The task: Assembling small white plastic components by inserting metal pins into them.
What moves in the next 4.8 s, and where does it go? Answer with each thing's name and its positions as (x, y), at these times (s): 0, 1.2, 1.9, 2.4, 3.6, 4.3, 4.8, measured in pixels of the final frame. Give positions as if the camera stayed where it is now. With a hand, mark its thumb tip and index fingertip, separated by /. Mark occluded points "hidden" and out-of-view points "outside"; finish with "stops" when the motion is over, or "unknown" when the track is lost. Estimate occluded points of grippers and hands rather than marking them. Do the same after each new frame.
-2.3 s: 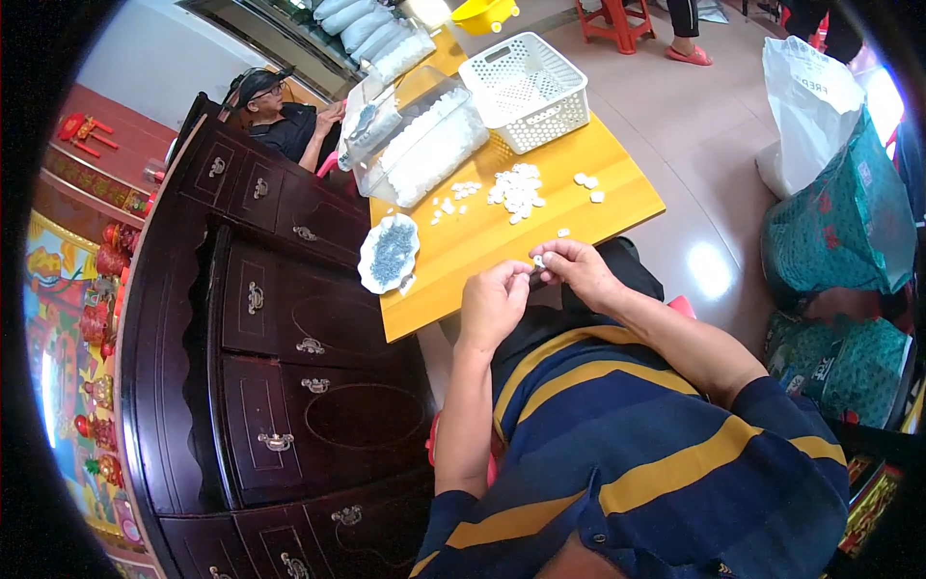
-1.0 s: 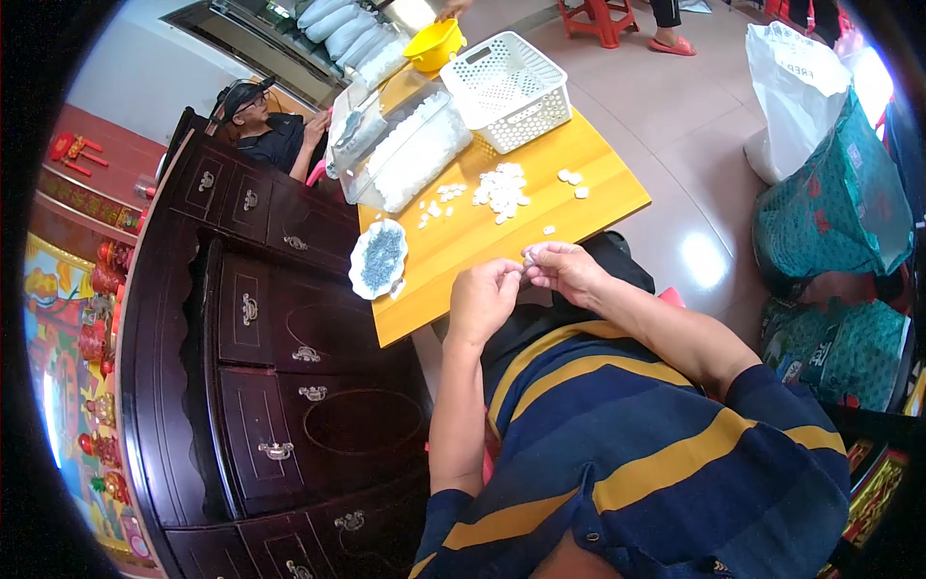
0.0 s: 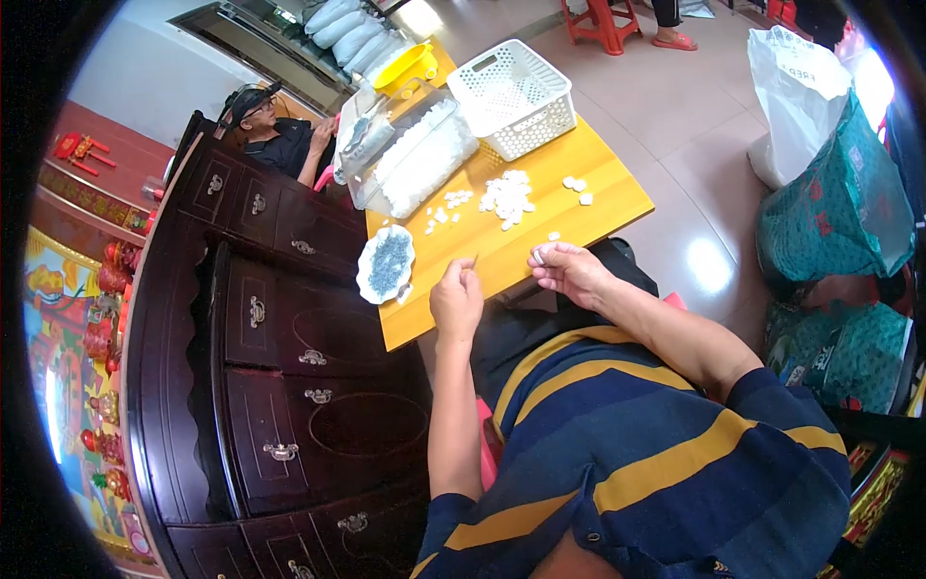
thin black pointed tool: (475, 261) (455, 263) stops
small white plastic component with metal insert: (537, 256) (533, 265) (532, 267) hidden hidden (533, 282) (529, 283)
left hand: (472, 276)/(473, 268) (528, 272)/(526, 269) (523, 274)/(519, 275) (518, 274)/(517, 285) (517, 286)/(519, 289) stops
right hand: (539, 251)/(533, 254) (535, 253)/(532, 261) (539, 260)/(535, 264) (531, 274)/(531, 273) (555, 228)/(560, 222) (541, 275)/(536, 274) (537, 282)/(534, 278)

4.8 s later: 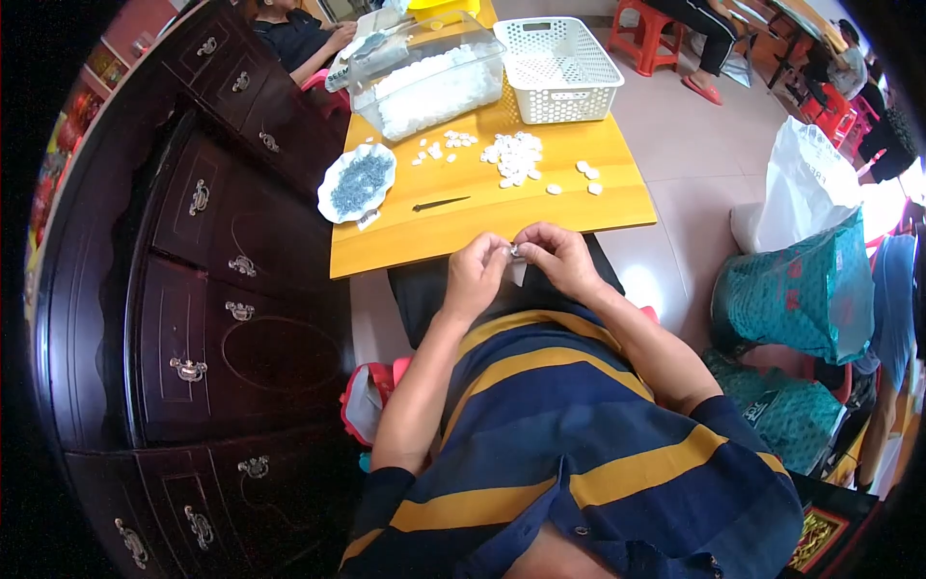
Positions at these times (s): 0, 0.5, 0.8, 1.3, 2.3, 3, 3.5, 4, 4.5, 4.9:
small white plastic component with metal insert: (514, 249) (513, 254) (515, 253) (574, 196) (548, 211) (531, 230) (531, 228) (527, 231) (517, 241) (513, 246)
small round white plastic cap: (554, 190) (554, 190) (554, 190) (554, 190) (512, 225) (497, 241) stops
left hand: (505, 249)/(507, 252) (506, 250)/(505, 254) (508, 252)/(507, 255) (529, 202)/(529, 188) (509, 229)/(512, 222) (498, 247)/(499, 235) (500, 252)/(498, 232) stops
right hand: (523, 250)/(520, 246) (520, 252)/(517, 249) (521, 250)/(518, 247) (579, 194)/(579, 187) (553, 209)/(552, 202) (536, 228)/(537, 221) (536, 224)/(536, 221) (531, 226)/(529, 225) (523, 238)/(521, 235) (516, 242)/(514, 239)

